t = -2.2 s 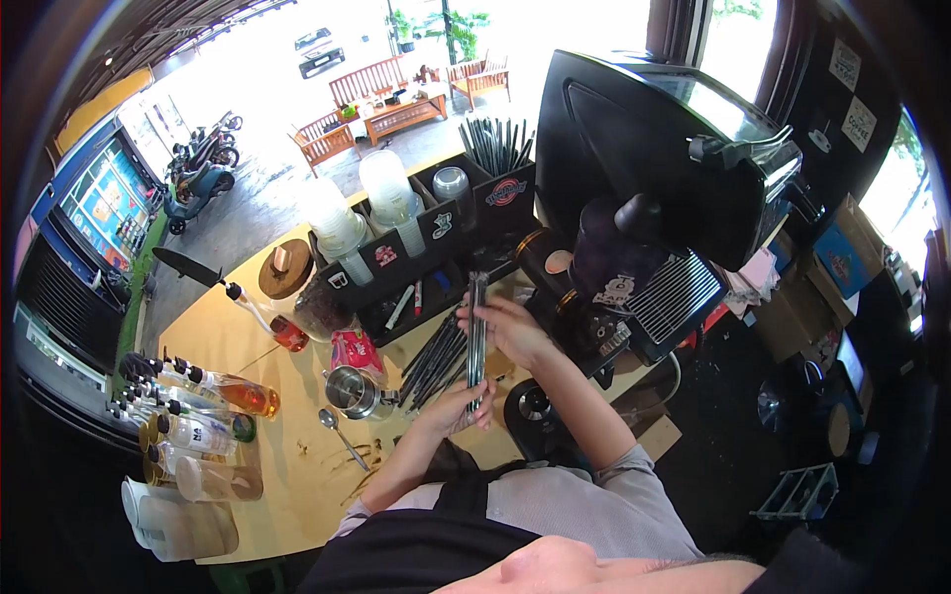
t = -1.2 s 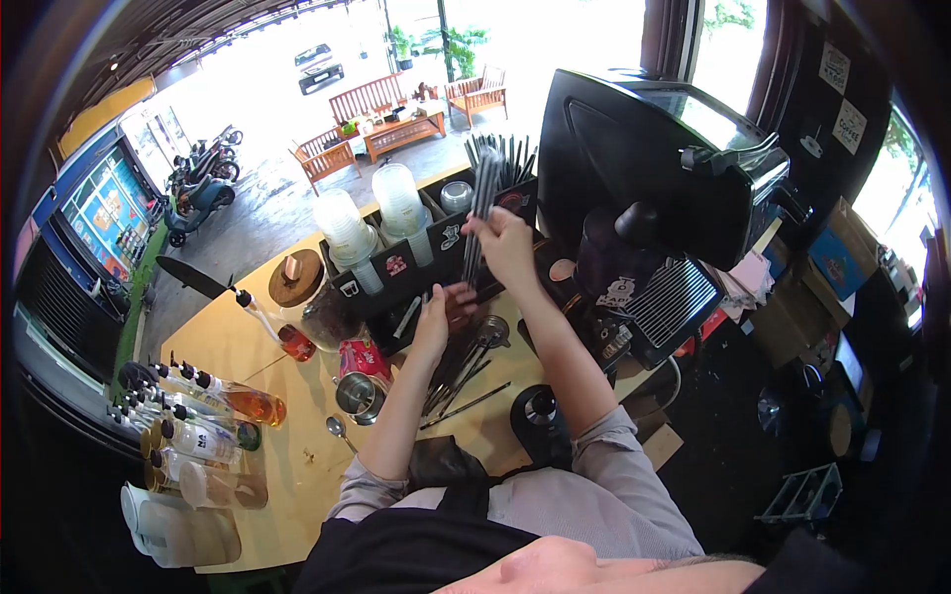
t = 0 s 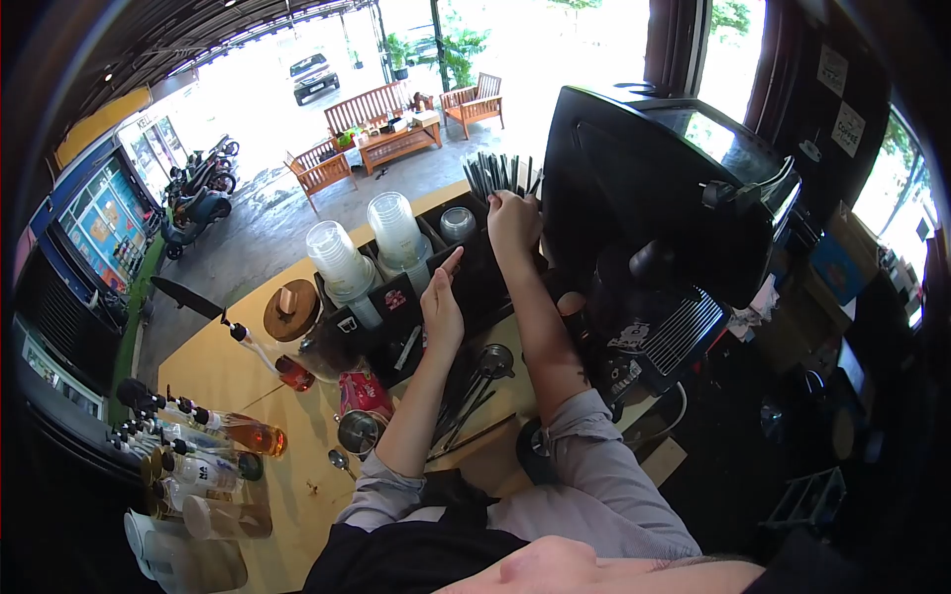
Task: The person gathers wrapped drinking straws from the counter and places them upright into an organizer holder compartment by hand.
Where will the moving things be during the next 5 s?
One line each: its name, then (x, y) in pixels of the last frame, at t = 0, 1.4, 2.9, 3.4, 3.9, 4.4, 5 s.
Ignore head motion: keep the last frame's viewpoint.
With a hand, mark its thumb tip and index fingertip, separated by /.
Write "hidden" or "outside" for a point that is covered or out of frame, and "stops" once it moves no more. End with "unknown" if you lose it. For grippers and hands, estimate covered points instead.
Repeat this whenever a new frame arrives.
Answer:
bundle of wrapped black straws: hidden (466, 430) (453, 426) (484, 389) (479, 411) (471, 436) (486, 468)
left hand: (437, 267)/(457, 251) (419, 432)/(433, 416) (380, 467)/(410, 448) (454, 438)/(473, 424) (448, 438)/(474, 428) (462, 457)/(490, 477) (479, 504)/(482, 520)
right hand: (494, 195)/(502, 192) (474, 443)/(457, 433) (465, 428)/(466, 419) (464, 394)/(461, 384) (459, 423)/(460, 417) (461, 431)/(456, 431) (508, 395)/(485, 389)

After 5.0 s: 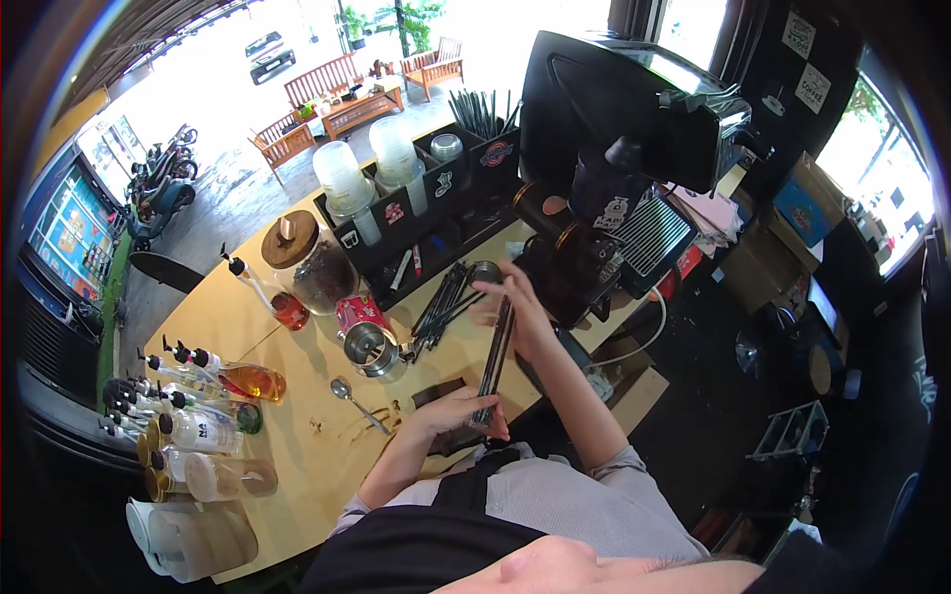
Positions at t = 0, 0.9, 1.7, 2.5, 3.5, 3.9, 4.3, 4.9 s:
bundle of wrapped black straws: (496, 353) (484, 318) (479, 172) (500, 113) hidden hidden hidden hidden
left hand: (493, 394)/(497, 413) (489, 348)/(501, 360) (455, 209)/(479, 213) (428, 176)/(449, 173) (428, 194)/(449, 189) (430, 274)/(441, 264) (435, 327)/(440, 313) (432, 350)/(443, 336)
right hand: (511, 278)/(487, 278) (485, 312)/(472, 312) (470, 187)/(468, 187) (491, 123)/(500, 127) (474, 157)/(502, 127) (463, 270)/(463, 238) (465, 340)/(447, 323) (465, 344)/(458, 335)

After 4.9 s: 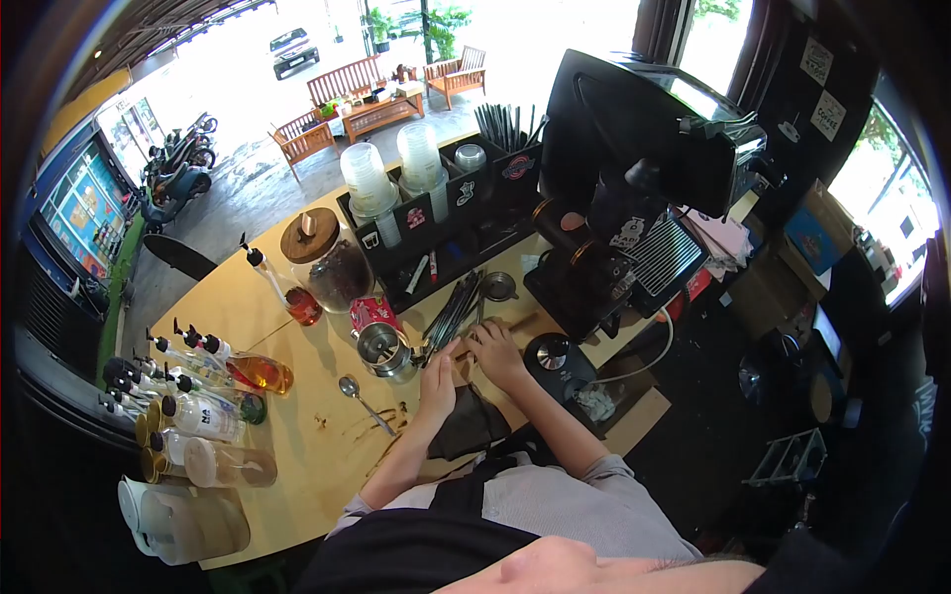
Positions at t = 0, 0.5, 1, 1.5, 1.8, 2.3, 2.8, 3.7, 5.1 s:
bundle of wrapped black straws: (478, 340) (471, 329) (476, 328) (503, 293) (513, 309) (502, 317) (508, 319) (516, 314) (500, 257)
left hand: (445, 355)/(455, 342) (436, 354)/(452, 341) (434, 352)/(449, 336) (438, 343)/(461, 329) (459, 356)/(480, 341) (471, 342)/(496, 336) (503, 330)/(521, 350) (520, 346)/(525, 363) (512, 274)/(521, 291)
right hand: (476, 351)/(470, 342) (468, 336)/(463, 327) (470, 339)/(464, 331) (501, 279)/(498, 269) (511, 288)/(511, 277) (491, 310)/(490, 306) (498, 304)/(493, 305) (523, 238)/(501, 245) (495, 258)/(486, 259)

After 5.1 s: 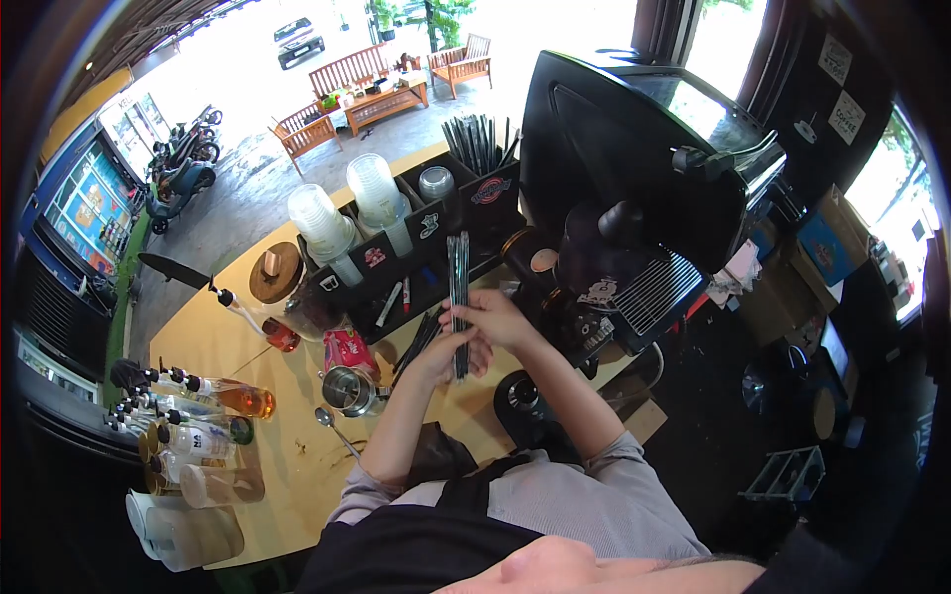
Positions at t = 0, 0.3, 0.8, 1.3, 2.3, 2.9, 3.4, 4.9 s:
bundle of wrapped black straws: (459, 304) (465, 226) (499, 137) (495, 153) (491, 143) hidden hidden hidden
left hand: (473, 323)/(482, 340) (439, 250)/(466, 258) (396, 195)/(426, 179) (405, 213)/(435, 201) (407, 228)/(435, 218) (397, 233)/(426, 223) (392, 309)/(421, 299) (415, 406)/(423, 384)
right hand: (452, 308)/(444, 306) (453, 235)/(450, 230) (486, 142)/(490, 143) (475, 163)/(487, 166) (473, 161)/(486, 150) (467, 166)/(480, 154) (450, 292)/(441, 277) (444, 398)/(434, 387)

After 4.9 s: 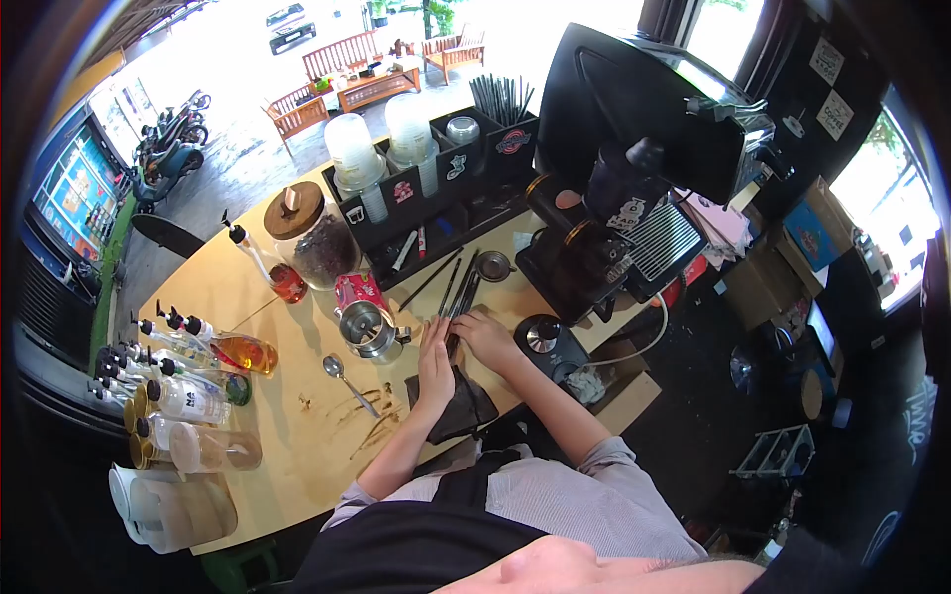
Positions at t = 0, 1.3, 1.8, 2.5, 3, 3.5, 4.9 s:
bundle of wrapped black straws: (461, 304) (457, 313) (464, 319) (505, 293) (503, 303) (511, 305) (502, 321)
left hand: (440, 341)/(447, 320) (439, 347)/(450, 327) (431, 341)/(448, 317) (441, 333)/(463, 320) (454, 344)/(476, 331) (452, 345)/(479, 330) (497, 348)/(502, 368)
right hand: (465, 339)/(454, 328) (458, 339)/(453, 329) (460, 335)/(449, 323) (520, 265)/(521, 265) (521, 273)/(516, 277) (534, 269)/(529, 266) (513, 235)/(493, 261)

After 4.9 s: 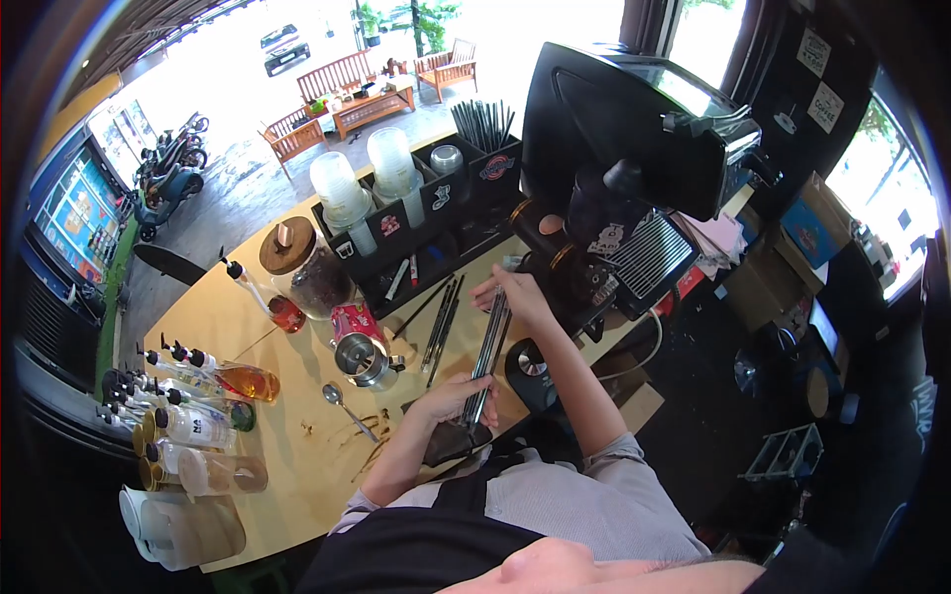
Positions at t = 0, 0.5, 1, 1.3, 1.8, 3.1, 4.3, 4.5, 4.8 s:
bundle of wrapped black straws: (489, 349) (495, 333) (483, 309) (490, 296) (481, 307) (461, 303) (503, 131) (515, 113) (501, 119)
left hand: (485, 376)/(491, 394) (493, 365)/(506, 385) (451, 339)/(480, 332) (458, 338)/(487, 335) (445, 341)/(465, 327) (475, 345)/(493, 357) (419, 200)/(443, 193) (412, 190)/(437, 179) (428, 174)/(452, 165)
right hand: (496, 265)/(478, 291) (498, 242)/(496, 265) (503, 226)/(491, 239) (509, 214)/(502, 225) (487, 242)/(488, 250) (462, 296)/(453, 289) (495, 123)/(494, 128) (507, 113)/(513, 124) (490, 126)/(499, 133)

